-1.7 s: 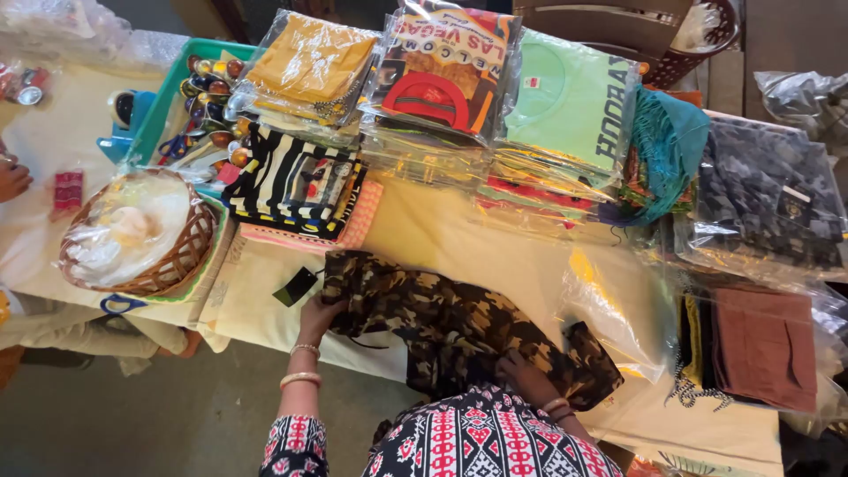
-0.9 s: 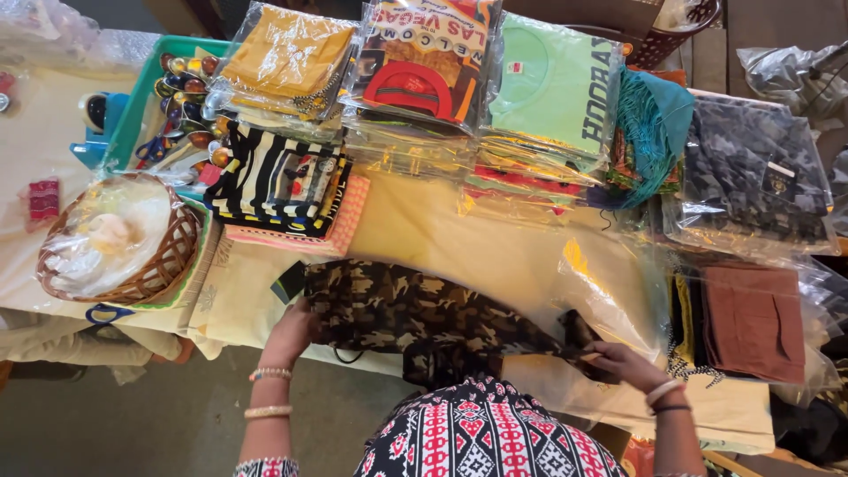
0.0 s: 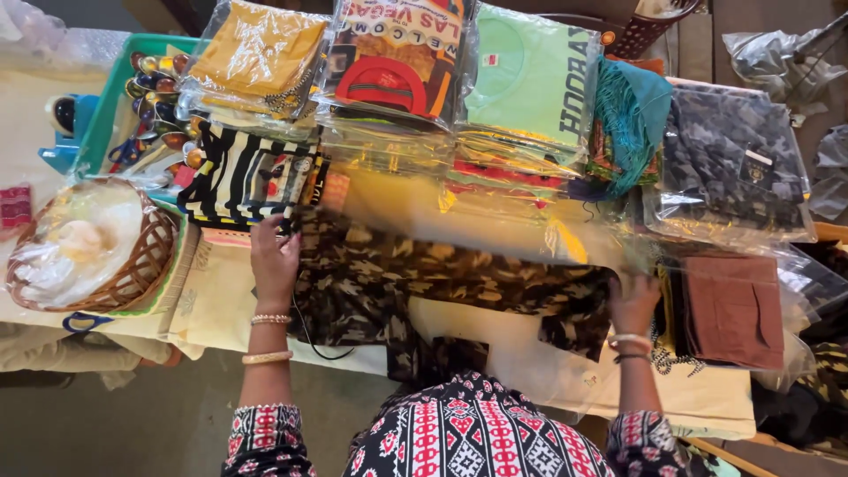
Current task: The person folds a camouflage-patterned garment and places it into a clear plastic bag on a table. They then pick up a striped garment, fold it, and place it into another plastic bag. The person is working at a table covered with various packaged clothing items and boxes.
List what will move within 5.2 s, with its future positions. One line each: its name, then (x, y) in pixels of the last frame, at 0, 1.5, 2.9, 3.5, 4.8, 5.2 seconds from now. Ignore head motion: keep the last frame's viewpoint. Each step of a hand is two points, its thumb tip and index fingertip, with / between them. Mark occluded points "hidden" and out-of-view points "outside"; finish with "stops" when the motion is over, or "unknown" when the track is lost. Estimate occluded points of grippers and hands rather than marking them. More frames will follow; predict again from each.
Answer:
brown camouflage pants: (431, 278) (437, 302) (438, 291) (432, 303) (437, 306) (438, 308)
left hand: (298, 235)/(286, 217) (416, 334)/(426, 308) (449, 332)/(448, 328) (484, 299)/(492, 284) (496, 332)/(506, 325) (494, 378)/(500, 370)
right hand: (613, 279)/(624, 268) (590, 347)/(594, 323) (571, 337)/(581, 318) (573, 335)/(587, 321) (588, 354)/(589, 342) (590, 347)/(593, 339)

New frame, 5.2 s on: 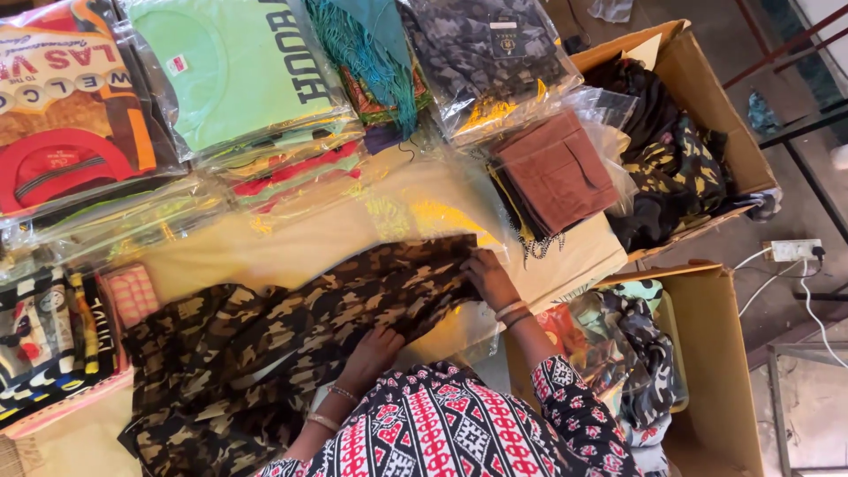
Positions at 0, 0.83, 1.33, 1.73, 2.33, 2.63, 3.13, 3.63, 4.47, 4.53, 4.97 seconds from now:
brown camouflage pants: (307, 331) (302, 342) (294, 351) (289, 347) (294, 328) (318, 343) (345, 336) (333, 244) (386, 352) stops
left hand: (398, 358)/(401, 346) (269, 419)/(244, 413) (207, 415)/(200, 405) (176, 405)/(172, 406) (104, 424)/(100, 413) (129, 427)/(130, 420) (174, 411)/(162, 407) (75, 336)/(70, 316) (310, 399)/(310, 381) (301, 387)/(293, 370) (234, 310)/(216, 304)
right hand: (465, 277)/(464, 269) (469, 261)/(471, 256) (485, 252)/(474, 245) (464, 312)/(462, 292) (500, 242)/(516, 244) (535, 242)/(538, 237) (568, 205)/(587, 215) (619, 172)/(625, 166) (634, 242)/(615, 248) (605, 242)/(596, 246) (634, 242)/(607, 250)

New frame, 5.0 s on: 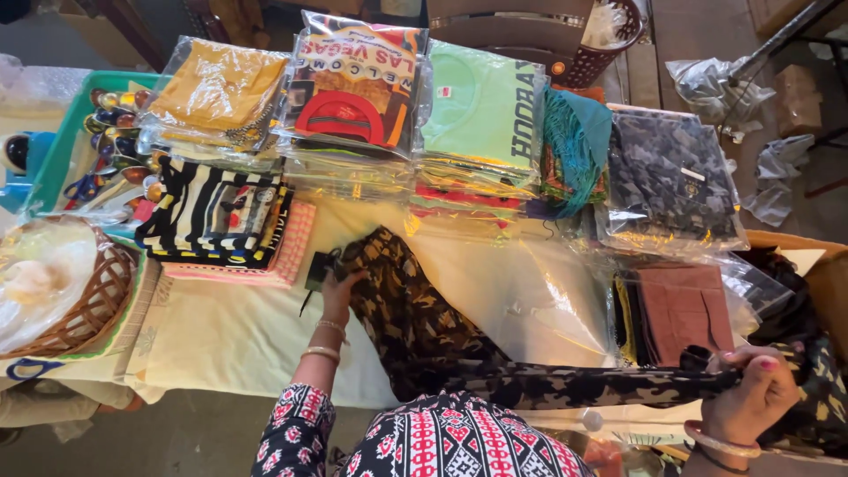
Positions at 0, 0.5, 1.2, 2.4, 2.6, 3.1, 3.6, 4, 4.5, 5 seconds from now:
brown camouflage pants: (477, 364) (489, 303) (478, 303) (453, 302) (446, 303) (433, 319) (440, 310) (435, 313) (436, 311) (442, 310)
left hand: (360, 271)/(346, 261) (324, 270)/(307, 260) (402, 333)/(409, 318) (341, 270)/(320, 271) (332, 270)/(321, 260) (373, 295)/(354, 275) (422, 365)/(439, 348) (420, 357)/(430, 347) (421, 363)/(431, 352) (451, 345)/(453, 331)
right hand: (774, 369)/(735, 370) (842, 401)/(793, 407) (741, 361)/(715, 373) (630, 391)/(668, 399) (647, 393)/(665, 392) (639, 400)/(659, 395) (660, 397)/(680, 403) (636, 424)/(647, 424) (650, 433)/(662, 439) (627, 390)/(631, 378)

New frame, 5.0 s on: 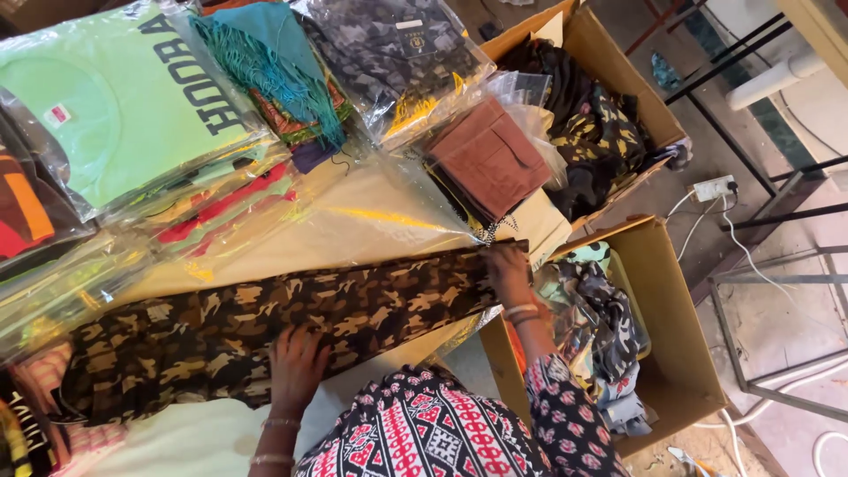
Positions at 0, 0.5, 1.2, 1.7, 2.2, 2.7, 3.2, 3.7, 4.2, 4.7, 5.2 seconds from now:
brown camouflage pants: (289, 331) (291, 327) (282, 332) (231, 343) (234, 344) (239, 342) (230, 343) (210, 348) (241, 338) stops
left hand: (326, 350)/(318, 336) (328, 329)/(306, 298) (360, 318)/(352, 293) (243, 328)/(247, 315) (235, 328)/(203, 312) (239, 328)/(219, 327) (218, 328)/(201, 327) (326, 380)/(327, 372) (236, 325)/(224, 318) (240, 334)/(225, 323) (250, 330)/(250, 303)
right hand: (491, 262)/(487, 251) (508, 256)/(536, 245) (471, 266)/(480, 247) (317, 295)/(304, 292) (357, 302)/(343, 283) (362, 288)/(356, 276) (348, 293)/(341, 271) (357, 305)/(325, 306) (377, 283)/(373, 256) (365, 279)/(377, 259) (364, 269)/(365, 248)

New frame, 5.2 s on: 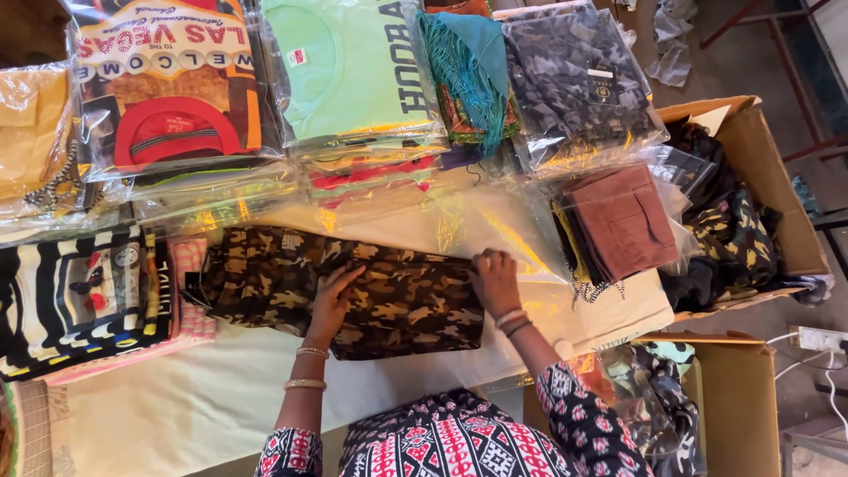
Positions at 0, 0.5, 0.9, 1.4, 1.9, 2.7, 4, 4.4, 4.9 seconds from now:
brown camouflage pants: (344, 291) (343, 291) (343, 288) (365, 288) (396, 283) (367, 290) (366, 291) (401, 300) (404, 304)
left hand: (349, 290)/(362, 267) (379, 292)/(376, 261) (392, 302)/(381, 268) (401, 302)/(385, 270) (383, 292)/(404, 280) (311, 278)/(300, 256) (340, 338)/(348, 304) (401, 370)/(430, 347) (385, 349)/(380, 320)
right hand: (466, 278)/(474, 259) (442, 315)/(451, 280) (465, 303)/(490, 277) (482, 292)/(485, 274) (474, 271)/(482, 241) (395, 339)/(387, 302) (389, 277)/(385, 258) (435, 242)/(416, 240) (480, 278)/(483, 259)

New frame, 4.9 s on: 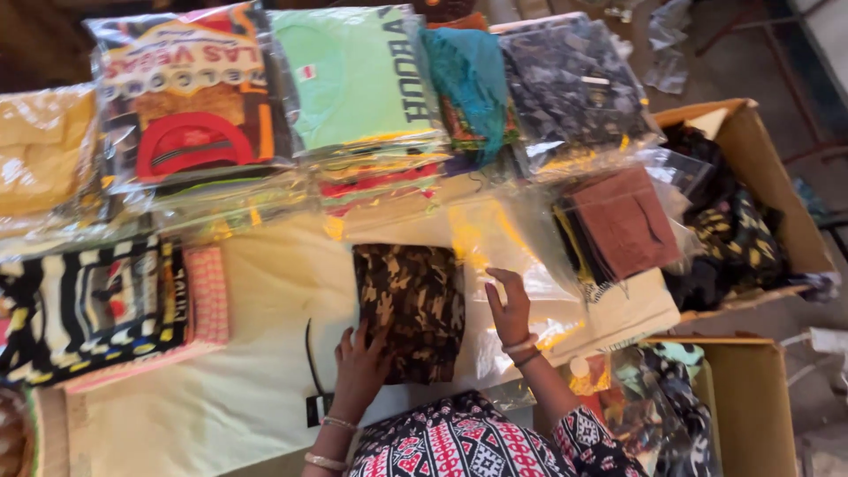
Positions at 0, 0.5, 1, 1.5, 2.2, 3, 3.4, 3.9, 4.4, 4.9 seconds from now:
clear plastic bag: (517, 281) (538, 312) (434, 322) (379, 318) (356, 328) (360, 330) (359, 323) (350, 318) (322, 341) (343, 344)
left hand: (391, 356)/(385, 327) (426, 345)/(426, 322) (373, 316)/(374, 310) (318, 347)/(320, 349) (308, 351)/(311, 362) (339, 349)/(328, 334) (313, 324)/(296, 318) (301, 314)/(306, 317) (261, 329)/(268, 329) (277, 342)/(255, 341)
right hand: (483, 285)/(486, 266) (482, 314)/(480, 292) (472, 307)/(482, 288) (438, 295)/(442, 281) (434, 366)/(423, 348) (442, 299)/(442, 306) (456, 303)/(453, 304) (466, 265)/(446, 230) (396, 287)/(391, 283) (419, 272)/(426, 251)

